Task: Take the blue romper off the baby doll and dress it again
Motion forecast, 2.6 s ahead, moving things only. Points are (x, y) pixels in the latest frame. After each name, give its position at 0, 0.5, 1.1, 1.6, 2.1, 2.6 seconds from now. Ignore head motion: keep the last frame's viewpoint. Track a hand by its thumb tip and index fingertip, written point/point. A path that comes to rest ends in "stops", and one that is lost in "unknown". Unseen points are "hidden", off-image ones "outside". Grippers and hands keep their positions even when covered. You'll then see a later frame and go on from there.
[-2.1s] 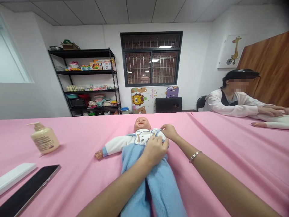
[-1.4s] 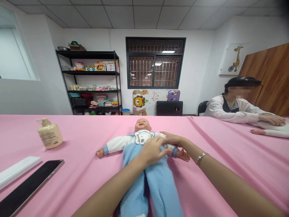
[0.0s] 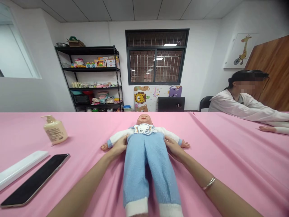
left hand: (133, 147)/(133, 142) (129, 143)/(131, 142) (127, 142)/(129, 140) (124, 135)/(128, 134) (133, 131)/(133, 132) (129, 129)/(132, 126)
right hand: (161, 140)/(158, 140) (167, 136)/(169, 138) (168, 140)/(168, 139) (165, 142)/(165, 142) stops

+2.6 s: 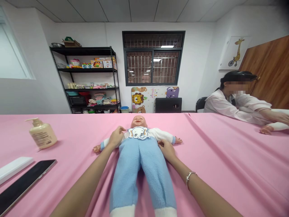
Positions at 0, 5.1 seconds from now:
right hand: (159, 145)/(157, 145) (138, 122)/(136, 125)

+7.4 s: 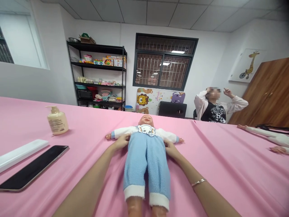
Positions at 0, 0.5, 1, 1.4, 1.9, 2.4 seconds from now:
blue fleece romper: (147, 157) (143, 151) (143, 150) (142, 153) (145, 153) (147, 153)
left hand: (134, 144)/(137, 139) (127, 134)/(128, 134) (127, 133)/(127, 133) (129, 132)/(129, 135) (134, 132)/(134, 135) (133, 133)/(132, 135)
right hand: (161, 149)/(158, 146) (165, 141)/(165, 139) (131, 180)/(134, 184) (138, 163)/(142, 167) (160, 138)/(159, 138) (162, 141)/(164, 145)

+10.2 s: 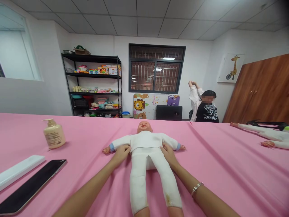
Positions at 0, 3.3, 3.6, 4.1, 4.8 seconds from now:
baby doll: (147, 149) (146, 147) (146, 147) (143, 137) (145, 138)
blue fleece romper: hidden outside (150, 214) (151, 189) (153, 173)
left hand: (132, 147)/(131, 153) outside/(148, 199) (143, 191)/(147, 180) (144, 168)/(145, 153) (141, 150)/(142, 150)
right hand: (160, 147)/(159, 145) outside (156, 192)/(148, 186) (148, 167)/(144, 164) (155, 158)/(150, 152)

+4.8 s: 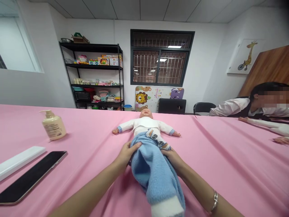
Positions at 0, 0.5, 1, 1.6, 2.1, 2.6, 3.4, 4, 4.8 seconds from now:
baby doll: (147, 131) (147, 132) (148, 138) (147, 138) (146, 139) (149, 139) (152, 138) stops
blue fleece romper: (154, 168) (147, 172) (149, 176) (145, 172) (145, 175) (155, 162) (157, 179) (157, 182) (149, 181)
left hand: (142, 144)/(144, 144) (138, 138)/(138, 134) (142, 142)/(142, 138) (135, 144)/(127, 144) (144, 152)/(147, 150) (142, 156)/(143, 150) (151, 207)/(162, 204) (152, 191)/(162, 186) (155, 207)/(154, 206)
right hand: (157, 153)/(152, 146) (153, 158)/(150, 148) (156, 164)/(150, 154) (151, 158)/(148, 147) (150, 155)/(147, 147) (167, 140)/(162, 136) (164, 142)/(163, 142) (167, 139)/(162, 143) (164, 139)/(161, 137)

